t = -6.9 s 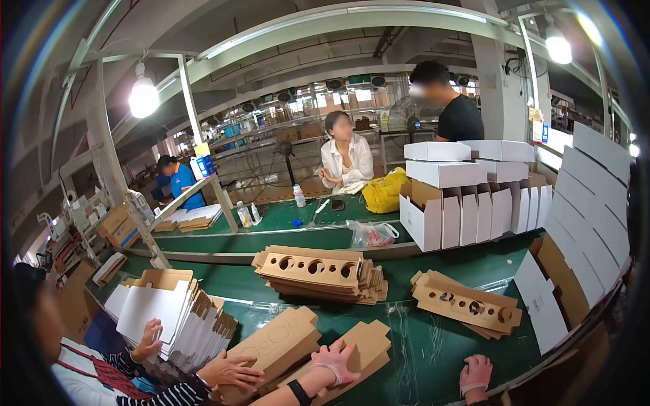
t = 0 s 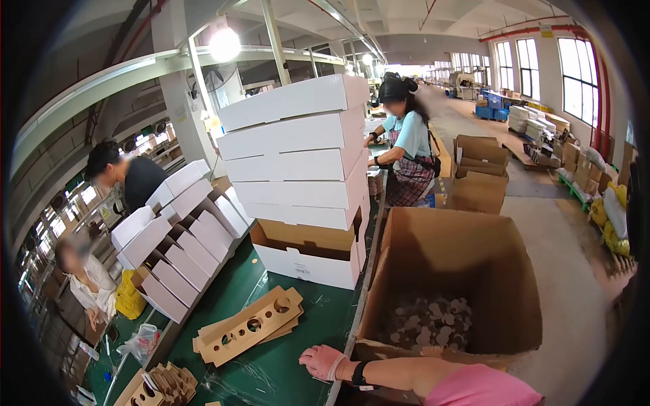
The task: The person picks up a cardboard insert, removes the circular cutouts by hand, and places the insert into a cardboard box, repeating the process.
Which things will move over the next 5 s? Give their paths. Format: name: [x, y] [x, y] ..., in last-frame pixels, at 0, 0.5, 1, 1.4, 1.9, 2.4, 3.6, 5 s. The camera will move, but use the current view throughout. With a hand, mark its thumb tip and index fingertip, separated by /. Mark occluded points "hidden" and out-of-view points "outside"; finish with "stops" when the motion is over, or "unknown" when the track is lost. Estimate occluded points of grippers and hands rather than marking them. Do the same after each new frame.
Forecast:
brown die-cut cardboard insert: hidden hidden outside outside outside outside [254, 403] hidden

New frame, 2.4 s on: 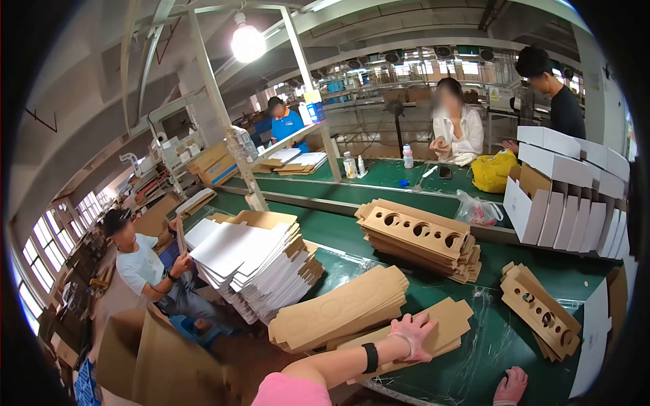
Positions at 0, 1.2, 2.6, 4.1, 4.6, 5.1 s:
brown die-cut cardboard insert: [404, 341] [491, 354] hidden hidden hidden hidden
left hand: [425, 357]/[432, 323] [461, 389]/[491, 352] unknown
right hand: [504, 379]/[508, 371] [529, 343]/[533, 324] unknown

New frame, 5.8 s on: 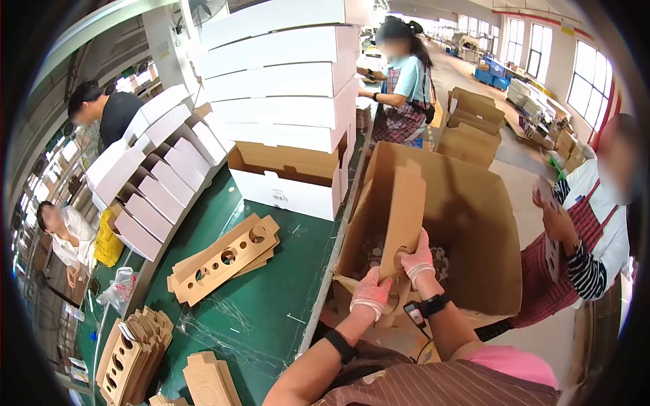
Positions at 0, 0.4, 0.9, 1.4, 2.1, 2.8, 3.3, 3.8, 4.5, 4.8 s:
brown die-cut cardboard insert: [402, 239] [389, 248] [396, 251] [401, 255] [405, 262] [405, 265] [352, 272] [277, 340] [277, 345] [278, 338]
left hand: [384, 277]/[381, 270] [380, 279]/[378, 274] [384, 284]/[380, 277] [386, 286]/[385, 280] [387, 295]/[386, 288] [384, 296]/[385, 289] [329, 314]/[334, 305] [257, 359]/[256, 350] [296, 369]/[267, 350] [257, 371]/[235, 359]
right hand: [395, 251]/[420, 224] [393, 239]/[407, 220] [400, 241]/[417, 224] [407, 226]/[422, 211] [417, 216]/[438, 194] [440, 210]/[425, 215] [426, 200]/[423, 187] [272, 326]/[269, 316] [292, 335]/[273, 325] [285, 309]/[278, 307]

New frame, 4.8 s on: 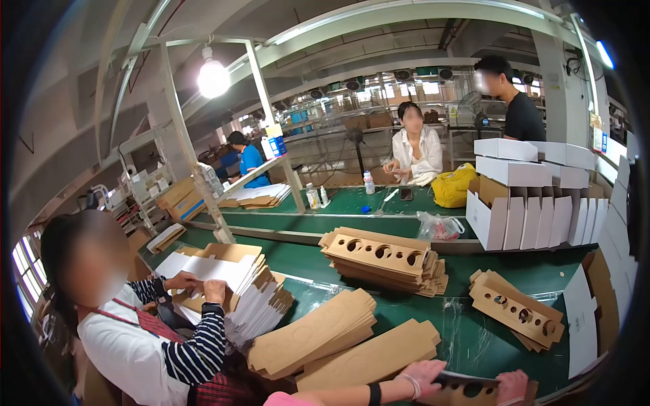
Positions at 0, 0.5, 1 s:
left hand: [438, 384]/[443, 362] [435, 379]/[429, 373] [421, 383]/[425, 379]
right hand: [500, 385]/[500, 378] [502, 385]/[500, 379] [535, 376]/[548, 361]

